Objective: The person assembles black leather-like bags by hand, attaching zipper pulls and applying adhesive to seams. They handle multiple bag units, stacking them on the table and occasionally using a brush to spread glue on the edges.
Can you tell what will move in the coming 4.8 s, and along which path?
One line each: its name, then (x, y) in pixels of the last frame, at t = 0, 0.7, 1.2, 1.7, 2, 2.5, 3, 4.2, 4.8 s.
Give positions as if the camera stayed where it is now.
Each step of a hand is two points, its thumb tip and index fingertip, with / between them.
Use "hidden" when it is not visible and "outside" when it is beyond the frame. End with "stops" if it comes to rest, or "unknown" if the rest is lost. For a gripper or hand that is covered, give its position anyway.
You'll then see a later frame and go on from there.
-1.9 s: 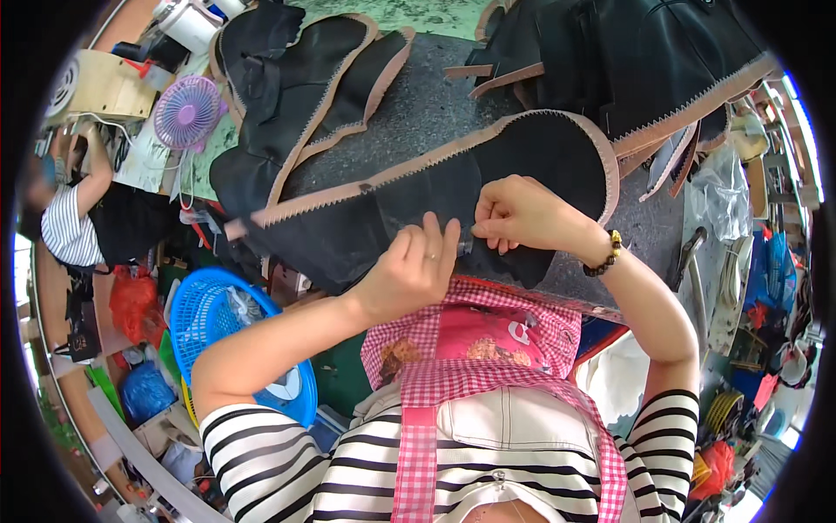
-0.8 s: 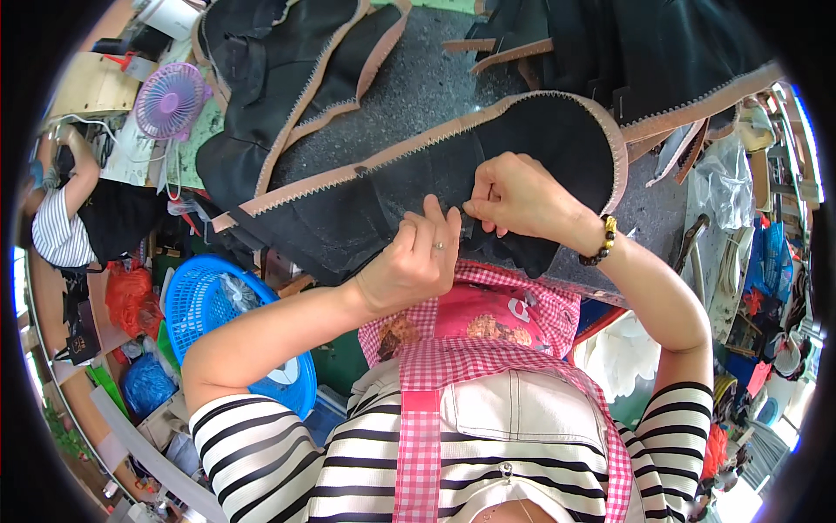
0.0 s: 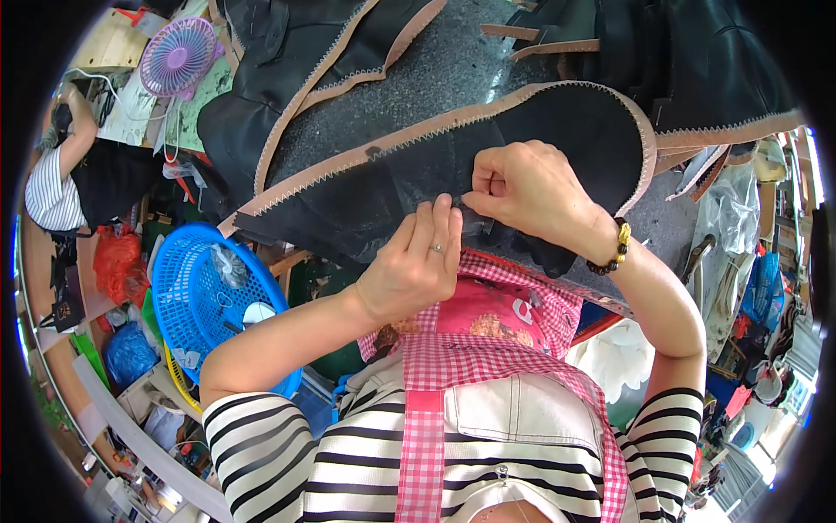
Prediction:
black leather upper with tan trim: (438, 173) (475, 252) (475, 289) (481, 293) (485, 283) (496, 201) (475, 165) (461, 168) (457, 171)
left hand: (433, 245)/(450, 210) (453, 297)/(451, 291) (486, 335)/(476, 335) (493, 336)/(481, 329) (498, 355)/(481, 340) (498, 323)/(507, 296) (445, 227)/(465, 199) (445, 231)/(467, 205) (450, 230)/(470, 207)
right hand: (478, 199)/(491, 193) (522, 332)/(519, 302) (532, 348)/(519, 333) (517, 328)/(521, 311) (529, 344)/(523, 306) (570, 315)/(592, 284) (518, 203)/(523, 191) (490, 204)/(512, 196) (489, 203)/(510, 195)

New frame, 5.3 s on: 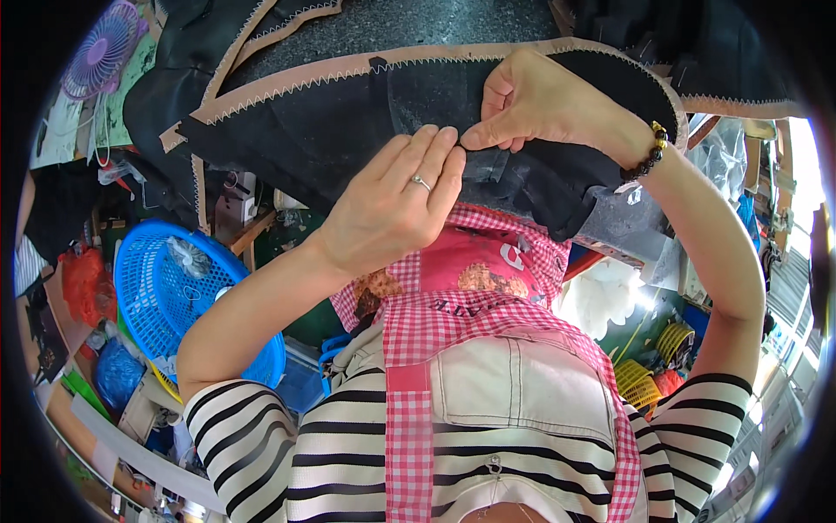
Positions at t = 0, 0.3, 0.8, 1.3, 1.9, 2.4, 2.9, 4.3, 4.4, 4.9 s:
black leather upper with tan trim: (438, 111) (436, 103) (429, 108) (436, 106) (438, 105) (596, 173) hidden (727, 36) stops
small metal buckle: hidden hidden hidden hidden hidden hidden hidden (618, 251) (612, 252) (597, 257)
left hand: (432, 178)/(453, 148) (428, 180)/(475, 148) (426, 182)/(472, 147) (428, 183)/(474, 147) (438, 187)/(466, 149) (538, 221)/(599, 190) unknown
right hand: (465, 142)/(497, 132) (495, 136)/(512, 131) (482, 139)/(510, 131) (492, 146)/(513, 136) (489, 147)/(514, 132) (720, 147)/(713, 138) (647, 121)/(652, 111) (629, 263)/(636, 251) (623, 266)/(629, 251) (597, 266)/(614, 260)

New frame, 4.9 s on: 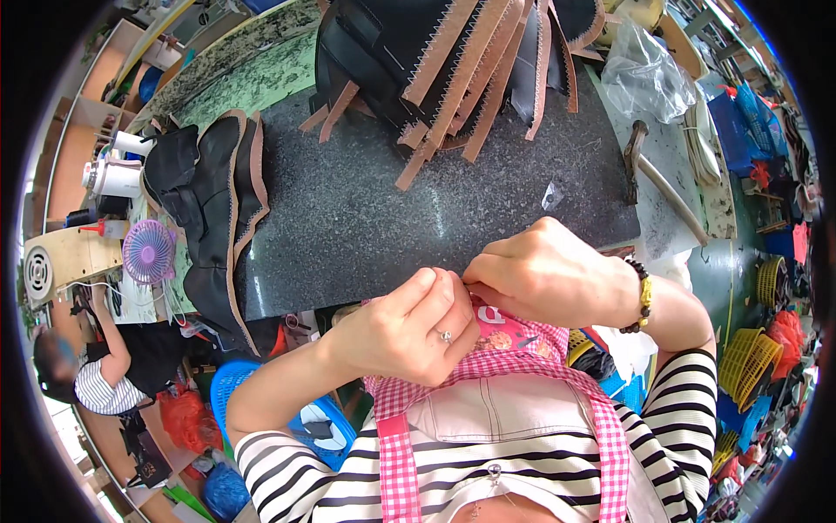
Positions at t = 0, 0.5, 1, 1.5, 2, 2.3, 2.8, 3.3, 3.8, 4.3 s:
black leather upper with tan trim: (209, 209) (209, 209) (209, 209) (209, 209) (209, 209) (209, 209) (209, 209) (214, 227) (252, 265) (336, 291)
small metal buckle: (478, 292) (474, 301) (487, 311) (484, 294) (486, 312) (476, 295) (437, 268) (441, 226) (400, 277) (356, 330)
left hand: (445, 318)/(454, 301) (441, 305)/(454, 298) (457, 314)/(469, 311) (481, 309)/(479, 296) (472, 320)/(471, 309) (462, 304)/(471, 281) (418, 271)/(417, 263) (207, 224)/(179, 237) (232, 272)/(221, 230) (344, 348)/(327, 325)
right hand: (490, 298)/(503, 284) (495, 308)/(477, 288) (500, 307)/(492, 301) (500, 292)/(500, 277) (488, 300)/(485, 296) (475, 277)/(480, 268) (443, 260)/(452, 247) (447, 225)/(439, 221) (393, 303)/(379, 297) (370, 320)/(358, 317)

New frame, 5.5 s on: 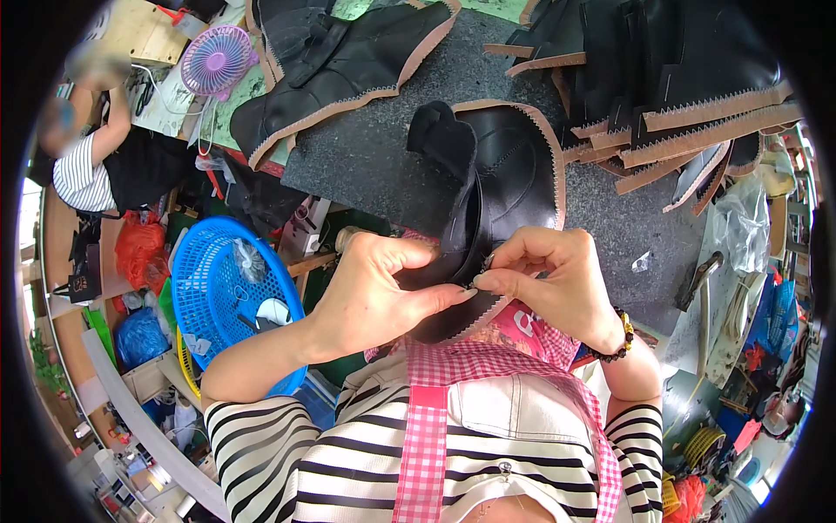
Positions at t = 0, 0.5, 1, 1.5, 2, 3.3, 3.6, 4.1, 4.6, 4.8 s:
black leather upper with tan trim: (477, 216) (485, 214) (492, 212) (476, 196) (448, 196) (468, 228) (449, 299) (467, 322) stops
small metal buckle: (481, 272) (490, 263) (492, 267) hidden hidden hidden (499, 291) (493, 341) (494, 332) (492, 332)
left hand: (449, 300)/(450, 283) (461, 292)/(444, 290) (464, 293)/(440, 291) (457, 233)/(479, 201) (443, 248)/(460, 227) (439, 235)/(457, 220) (475, 296)/(473, 284) (480, 333)/(480, 325) (488, 331)/(484, 324) (488, 323)/(483, 320)
right hand: (486, 282)/(491, 271) (493, 273)/(497, 251) (501, 277)/(508, 240) (569, 264)/(577, 233) (480, 221)/(504, 222) (511, 237)/(523, 192) (521, 317)/(517, 275) (524, 355)/(515, 328) (526, 338)/(521, 318) (525, 338)/(521, 323)

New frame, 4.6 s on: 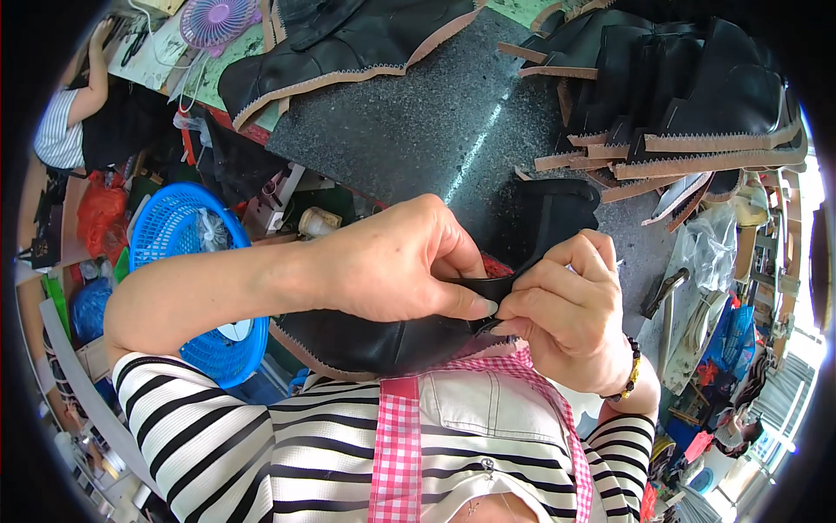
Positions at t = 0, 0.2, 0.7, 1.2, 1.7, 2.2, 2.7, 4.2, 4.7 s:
black leather upper with tan trim: (457, 307) (457, 306) (460, 298) (469, 304) (466, 224) (439, 181) (428, 184) (431, 175) (425, 179)
left hand: (482, 319)/(476, 313) (482, 311)/(474, 309) (486, 299)/(487, 301) (493, 318)/(483, 319) (491, 286)/(497, 262) (438, 233)/(462, 211) (441, 235)/(471, 216) (427, 232)/(456, 214) (428, 235)/(456, 217)
right hand: (515, 330)/(514, 309) (513, 329)/(514, 314) (517, 333)/(506, 311) (513, 340)/(507, 322) (708, 335)/(744, 301) (499, 222)/(509, 225) (492, 219)/(506, 225) (481, 214)/(495, 211) (473, 212)/(491, 213)

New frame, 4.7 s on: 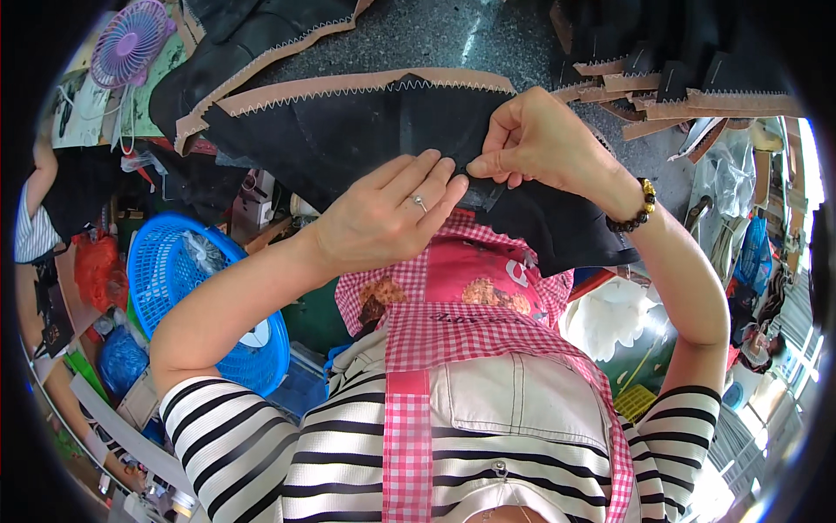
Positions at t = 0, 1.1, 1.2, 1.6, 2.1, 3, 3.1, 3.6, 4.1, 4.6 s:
black leather upper with tan trim: (411, 137) (423, 147) (433, 162) hidden (687, 50) stops
small metal buckle: hidden hidden hidden hidden hidden hidden (621, 201) (629, 239) (602, 306) (601, 313)
left hand: (429, 207)/(458, 180) (418, 212)/(457, 176) (407, 228)/(491, 196) unknown
right hand: (477, 169)/(497, 167) (482, 166)/(505, 158) (556, 174)/(559, 159) (640, 140)/(647, 117) (627, 164)/(632, 144) (629, 195)/(627, 183) (633, 191)/(623, 177) (647, 234)/(625, 237) (619, 324)/(592, 292) (620, 308)/(598, 297)

